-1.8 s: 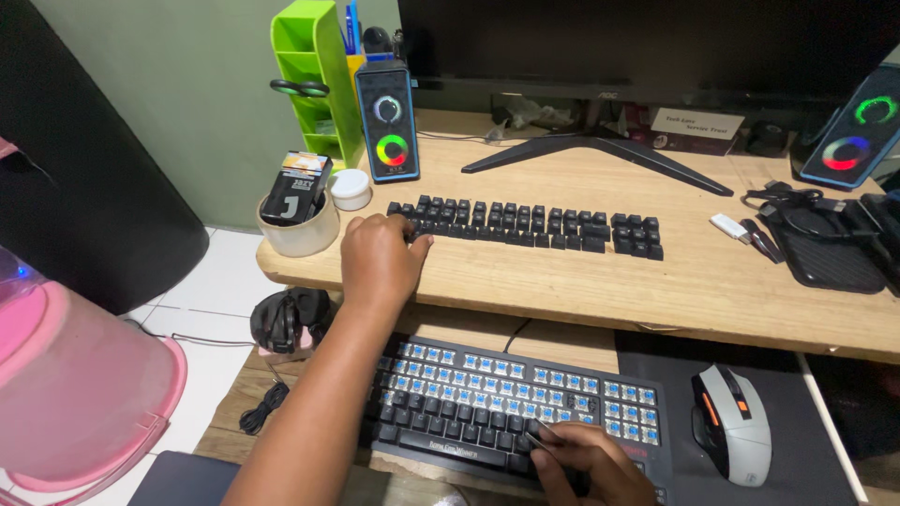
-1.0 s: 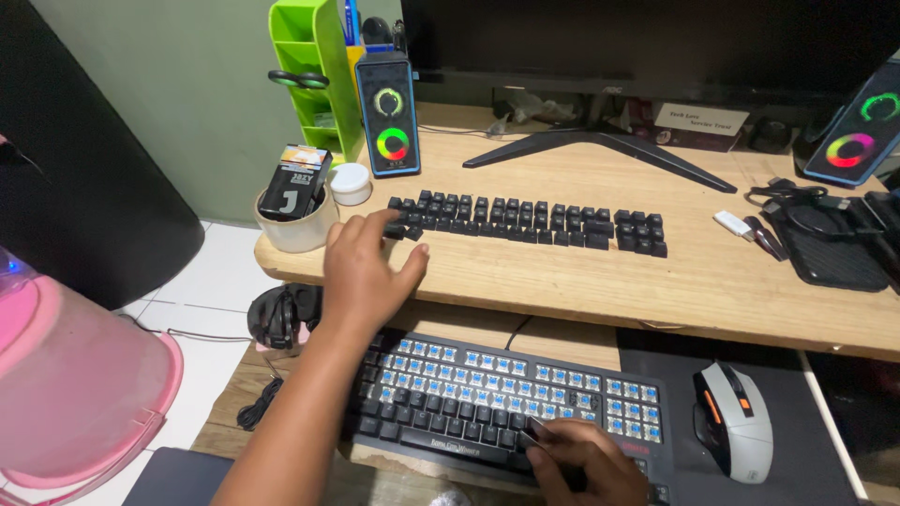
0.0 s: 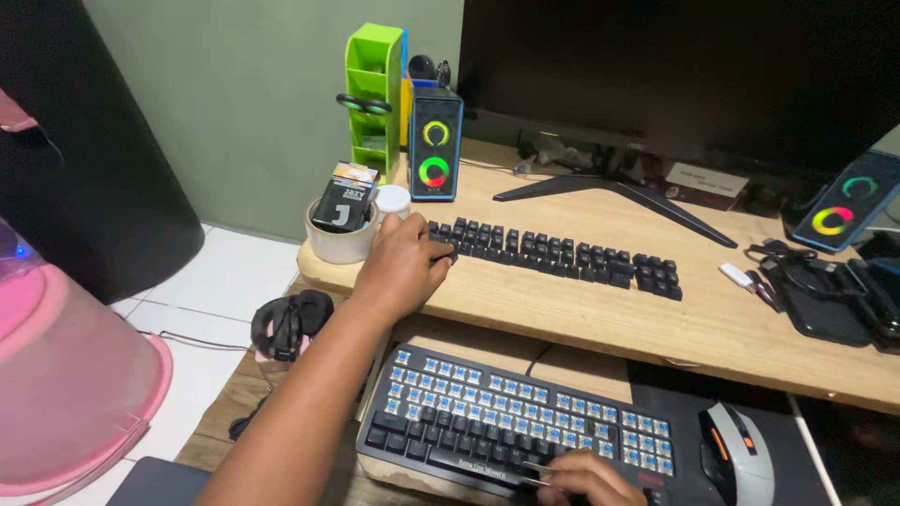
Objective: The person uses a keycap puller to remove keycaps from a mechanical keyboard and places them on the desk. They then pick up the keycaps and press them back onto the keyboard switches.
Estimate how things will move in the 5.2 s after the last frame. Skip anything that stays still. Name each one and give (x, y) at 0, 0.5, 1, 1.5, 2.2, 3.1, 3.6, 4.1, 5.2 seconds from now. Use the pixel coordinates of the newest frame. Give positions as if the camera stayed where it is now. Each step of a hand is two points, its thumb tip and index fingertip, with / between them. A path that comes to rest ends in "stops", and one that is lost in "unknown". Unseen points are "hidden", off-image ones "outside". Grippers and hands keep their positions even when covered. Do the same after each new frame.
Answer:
wire keycap puller: (537, 474) (543, 469) hidden hidden (485, 366) (599, 443) (595, 456) (574, 454) hidden
black keycap: hidden hidden hidden hidden (465, 363) (471, 297) (473, 271) (472, 264) (472, 264)
left hand: (447, 263)/(448, 251) (452, 258)/(449, 243) (419, 482)/(437, 358) (408, 481)/(430, 353) (412, 481)/(430, 346) (513, 349)/(505, 336) (478, 281)/(472, 265) (477, 300)/(464, 276) (440, 490)/(447, 357)
right hand: (544, 490)/(547, 482) (541, 480)/(549, 479) (448, 427)/(463, 415) (436, 435)/(446, 423) (486, 388)/(508, 385) (587, 458)/(600, 464) (584, 471)/(598, 477) (572, 472)/(585, 470) (469, 429)/(469, 414)

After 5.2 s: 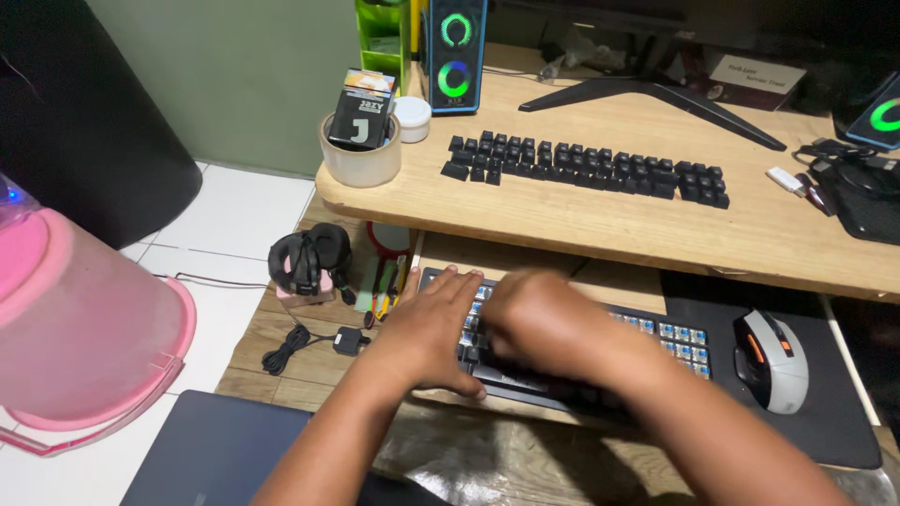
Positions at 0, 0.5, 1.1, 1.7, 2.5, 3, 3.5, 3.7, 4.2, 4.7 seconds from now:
wire keycap puller: hidden (590, 385) (630, 372) (625, 362) hidden hidden (570, 290) (580, 321) (613, 329) (636, 332)
black keycap: hidden (570, 384) (509, 225) (510, 180) stops
black keycap: hidden hidden hidden hidden hidden hidden (546, 291) (554, 317) (551, 248) (549, 186)
left hand: (475, 399)/(472, 275) (581, 398)/(572, 361) (531, 236)/(522, 221) (513, 189)/(512, 175) (500, 399)/(521, 282) (480, 398)/(502, 284) (495, 388)/(500, 273) (555, 360)/(538, 293) (607, 335)/(609, 310) (553, 206)/(547, 191)
right hand: (504, 340)/(503, 326) (583, 391)/(600, 390) (629, 386)/(644, 385) (628, 374)/(639, 378) (541, 349)/(552, 340) (515, 351)/(521, 344) (580, 318)/(594, 306) (586, 337)/(601, 325) (618, 342)/(628, 340) (644, 346)/(650, 352)

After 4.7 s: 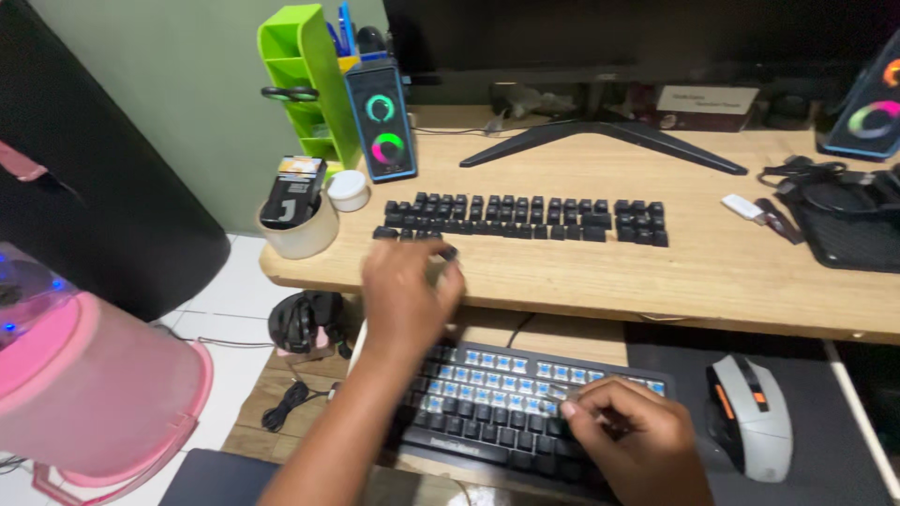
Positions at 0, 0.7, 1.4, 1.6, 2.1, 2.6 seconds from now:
wire keycap puller: (562, 395) (547, 401) (512, 388) (501, 384) (472, 372) (529, 420)
black keycap: hidden hidden hidden hidden (455, 374) (511, 427)
left hand: (459, 272)/(451, 258) (439, 250)/(439, 235) (430, 477)/(458, 356) (429, 469)/(453, 353) (429, 466)/(453, 342) (508, 444)/(504, 408)
right hand: (570, 410)/(579, 416) (549, 414)/(558, 419) (457, 423)/(467, 411) (454, 426)/(460, 413) (471, 398)/(481, 387) (537, 437)/(543, 429)

